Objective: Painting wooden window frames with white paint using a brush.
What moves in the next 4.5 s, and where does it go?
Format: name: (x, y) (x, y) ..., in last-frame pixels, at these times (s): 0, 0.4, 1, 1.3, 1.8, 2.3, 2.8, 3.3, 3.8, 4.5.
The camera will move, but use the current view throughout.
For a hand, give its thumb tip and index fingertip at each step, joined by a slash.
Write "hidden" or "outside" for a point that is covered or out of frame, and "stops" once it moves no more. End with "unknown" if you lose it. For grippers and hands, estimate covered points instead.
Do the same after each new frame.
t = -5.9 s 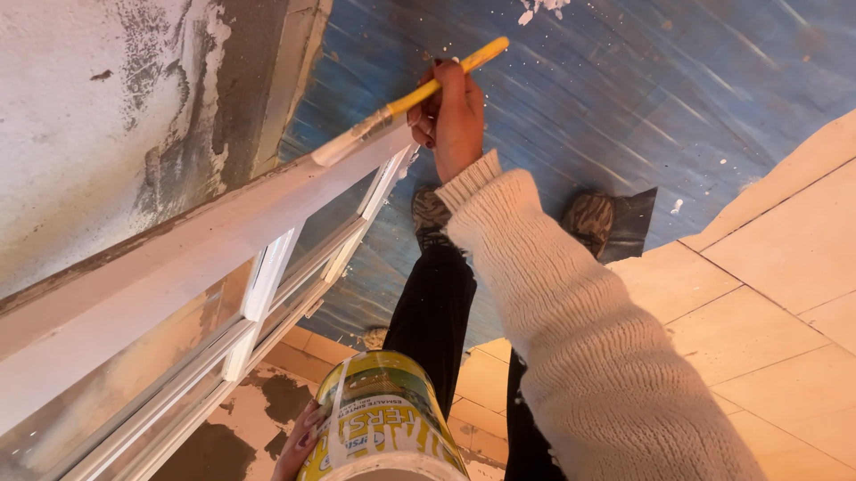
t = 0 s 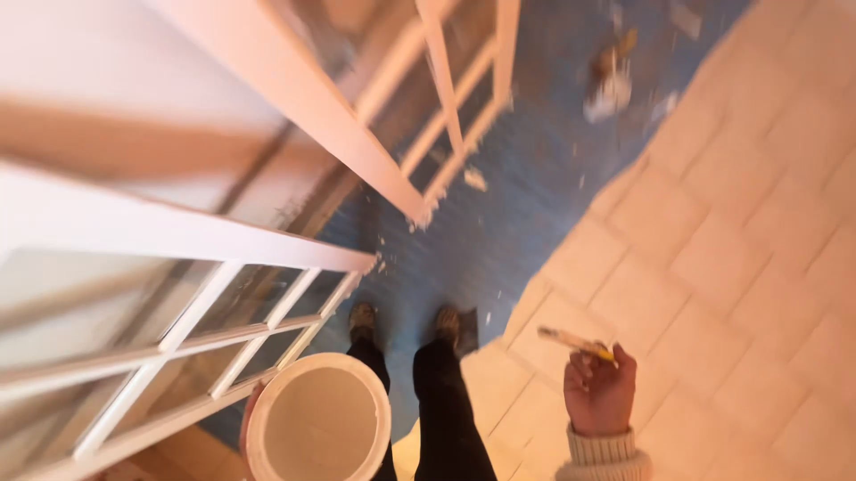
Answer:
yellow-handled paintbrush: (586, 347) (568, 275) outside outside outside outside outside outside outside outside
right hand: (613, 345)/(598, 345) (614, 259)/(598, 276) outside outside outside outside outside outside outside outside

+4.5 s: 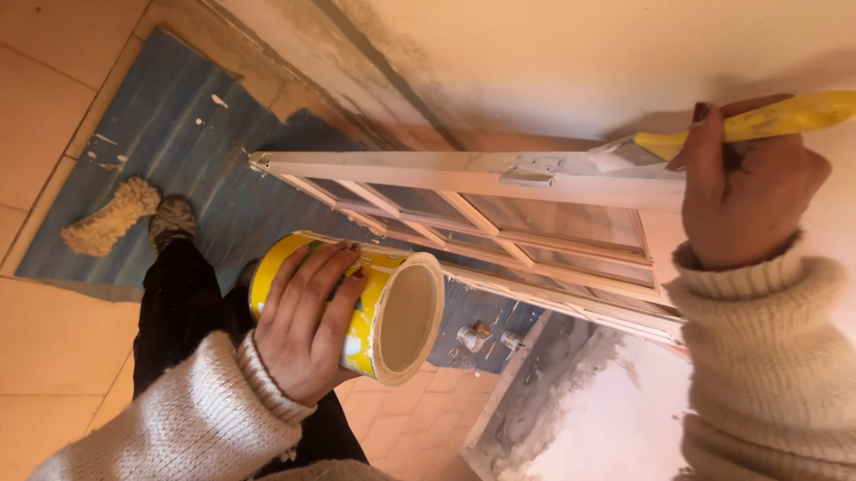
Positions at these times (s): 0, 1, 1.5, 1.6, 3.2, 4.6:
yellow-handled paintbrush: (702, 136) (690, 113) (762, 133) (774, 140) (710, 131) (574, 120)
yellow can of white paint: (348, 307) (353, 317) (362, 330) (367, 334) (364, 368) (321, 391)
left hand: (391, 320)/(359, 275) (391, 330)/(365, 287) (401, 344)/(377, 299) (404, 352)/(382, 302) (395, 374)/(384, 338) (344, 384)/(337, 357)
right hand: (711, 106)/(701, 154) (699, 91)/(696, 104) (777, 124)/(765, 118) (793, 126)/(786, 103) (678, 117)/(703, 153) (573, 83)/(588, 122)

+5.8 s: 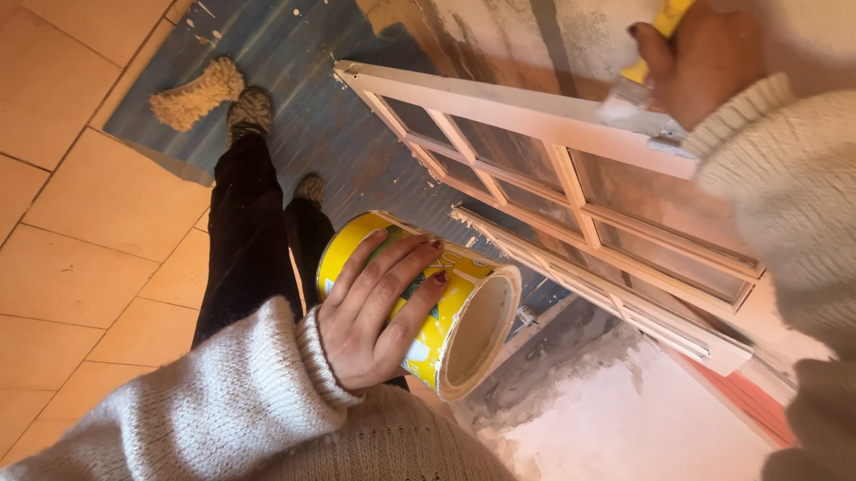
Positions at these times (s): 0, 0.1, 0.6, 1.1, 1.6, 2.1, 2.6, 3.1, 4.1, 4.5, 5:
yellow-handled paintbrush: (649, 56) (666, 51) (658, 44) (739, 60) (650, 47) (721, 48) (816, 48) (731, 86) (734, 88) (743, 87) (798, 95)
yellow can of white paint: (420, 303) (420, 305) (429, 314) (429, 317) (405, 306) (443, 322) (419, 329) (410, 327) (431, 334) stops
left hand: (439, 299)/(441, 272) (442, 299)/(442, 272) (449, 307)/(451, 284) (448, 311)/(451, 285) (427, 295)/(426, 270) (460, 317)/(466, 286) (434, 325)/(440, 296) (426, 323)/(427, 292) (447, 326)/(452, 299) stops
right hand: (644, 23)/(671, 53) (661, 15)/(687, 36) (673, 5)/(684, 14) (733, 21)/(747, 23) (675, 42)/(700, 58) unknown

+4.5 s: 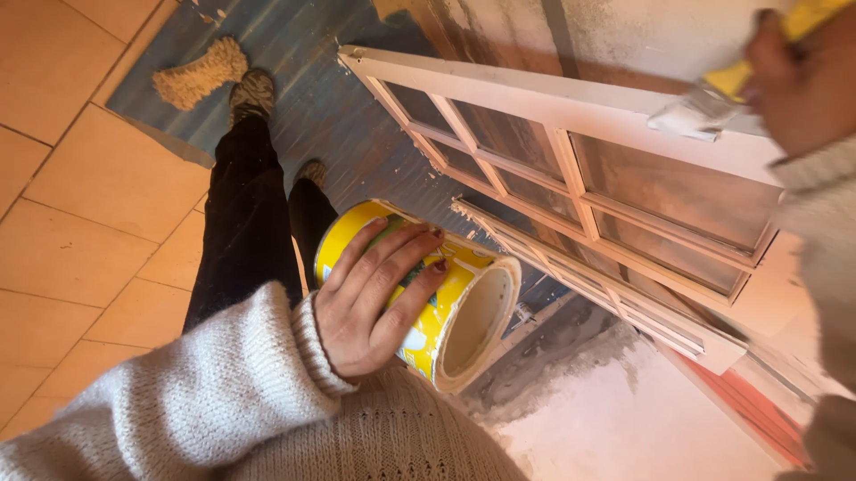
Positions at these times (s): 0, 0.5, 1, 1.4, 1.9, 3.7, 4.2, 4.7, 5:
yellow-handled paintbrush: (738, 73) (791, 81) (802, 120) (620, 180) (648, 166) (787, 204) (521, 374) (589, 283) (667, 211)
yellow can of white paint: (419, 294) (416, 290) (416, 305) (403, 331) (436, 347) (425, 358) (438, 347) (445, 345) (421, 278)
left hand: (436, 288)/(441, 260) (436, 285)/(439, 256) (428, 296)/(429, 271) (416, 330)/(391, 304) (449, 343)/(428, 321) (445, 354)/(411, 339) (451, 338)/(449, 337) (465, 355)/(449, 320) (447, 287)/(422, 240)
right hand: (765, 23)/(754, 61) (807, 36)/(790, 63) (826, 112)/(835, 103) (606, 181)/(621, 188) (632, 164)/(644, 172) (778, 230)/(760, 223) (509, 371)/(514, 366) (644, 258)/(609, 276) (699, 184)/(662, 210)

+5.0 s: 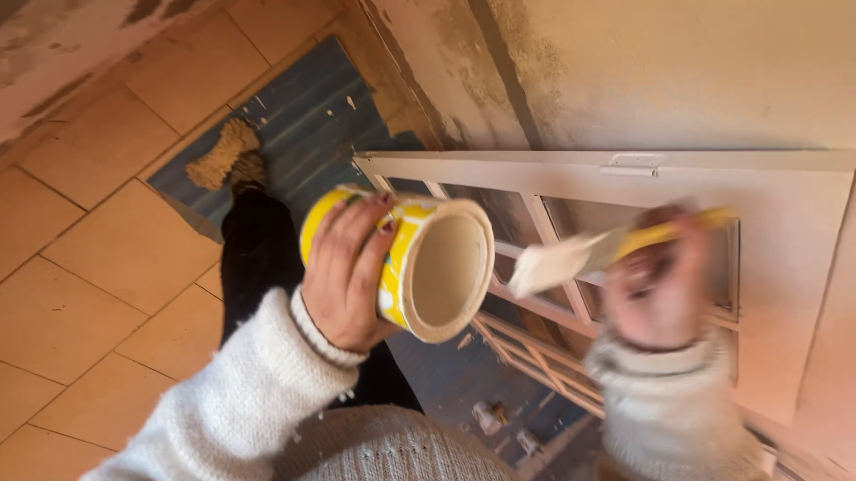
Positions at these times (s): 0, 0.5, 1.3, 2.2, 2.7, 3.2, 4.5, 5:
yellow-handled paintbrush: (626, 243) (594, 115) (581, 143) (581, 144) hidden hidden (519, 115) (526, 121)
yellow can of white paint: (399, 262) (335, 178) (338, 180) (335, 207) (314, 231) (306, 260) (340, 268) (336, 262)
left hand: (422, 277)/(400, 221) (359, 194)/(336, 139) (353, 190)/(341, 147) (354, 218)/(340, 171) (322, 237)/(304, 204) (313, 268)/(300, 245) (345, 273)/(339, 261) (343, 271)/(335, 257)
right hand: (647, 217)/(622, 244) (603, 81)/(602, 112) (581, 124)/(589, 145) (583, 122)/(597, 137) unknown

